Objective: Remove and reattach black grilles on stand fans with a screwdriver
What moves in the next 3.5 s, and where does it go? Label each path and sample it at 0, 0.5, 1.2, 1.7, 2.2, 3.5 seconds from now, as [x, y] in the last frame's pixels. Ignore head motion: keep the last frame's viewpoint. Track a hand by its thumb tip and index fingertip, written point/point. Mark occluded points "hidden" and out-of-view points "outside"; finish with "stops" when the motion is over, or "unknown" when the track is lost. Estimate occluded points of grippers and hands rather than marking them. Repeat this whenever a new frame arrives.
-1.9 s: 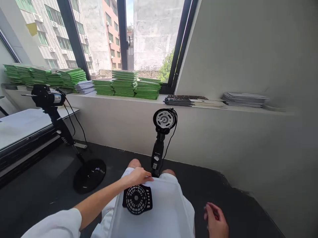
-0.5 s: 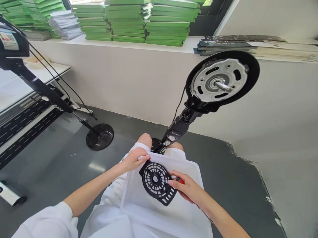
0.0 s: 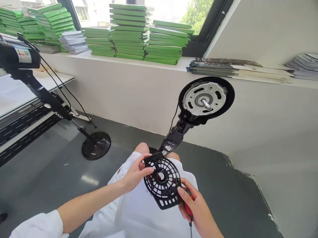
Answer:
red and black screwdriver: [189, 208] [203, 191] [184, 203] [183, 204] hidden [200, 206]
round black fan grille: [162, 179] [176, 198] [140, 165] [149, 168] [154, 169] [168, 187]
left hand: [155, 169]/[153, 158] [163, 185]/[167, 180] [136, 164]/[130, 161] [144, 167]/[141, 157] [147, 166]/[144, 156] [160, 193]/[153, 182]
right hand: [176, 185]/[172, 182] [187, 192]/[180, 184] [157, 195]/[156, 194] [156, 196]/[156, 194] unknown

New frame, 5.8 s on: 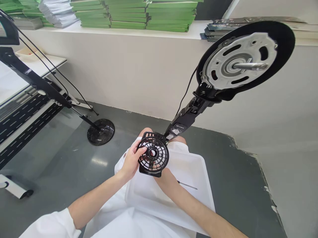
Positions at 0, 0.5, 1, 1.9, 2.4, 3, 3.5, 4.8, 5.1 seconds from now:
red and black screwdriver: hidden hidden hidden [212, 181] [196, 178] hidden hidden [218, 207] [219, 209]
round black fan grille: [153, 154] [144, 148] [148, 152] [170, 175] [170, 174] [172, 176] [174, 178] [185, 202] [186, 202]
left hand: [148, 147]/[148, 143] [138, 141]/[138, 138] [144, 144]/[143, 140] [166, 166]/[167, 157] [167, 171]/[169, 160] [168, 176]/[170, 165] [169, 173]/[170, 164] [154, 159]/[157, 159] [150, 158]/[154, 159]

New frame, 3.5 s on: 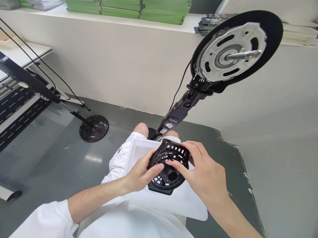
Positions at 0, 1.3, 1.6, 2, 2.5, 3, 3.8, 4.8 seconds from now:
red and black screwdriver: hidden [207, 191] [207, 193] [207, 194] [206, 195] [202, 188] [203, 170] outside
round black fan grille: [168, 168] [178, 190] [178, 189] [179, 190] [176, 188] [174, 182] [175, 174] [243, 117]
left hand: [164, 164]/[165, 155] [148, 152]/[152, 152] [145, 151]/[149, 152] [140, 152]/[147, 146] [142, 149]/[146, 151] [159, 168]/[159, 169] [169, 168]/[164, 153] [241, 105]/[217, 96]
right hand: [170, 154]/[179, 146] [186, 166]/[182, 168] [187, 166]/[184, 168] [188, 167]/[184, 170] [185, 167]/[182, 169] [182, 161]/[179, 164] [186, 157]/[182, 157] [275, 110]/[254, 117]

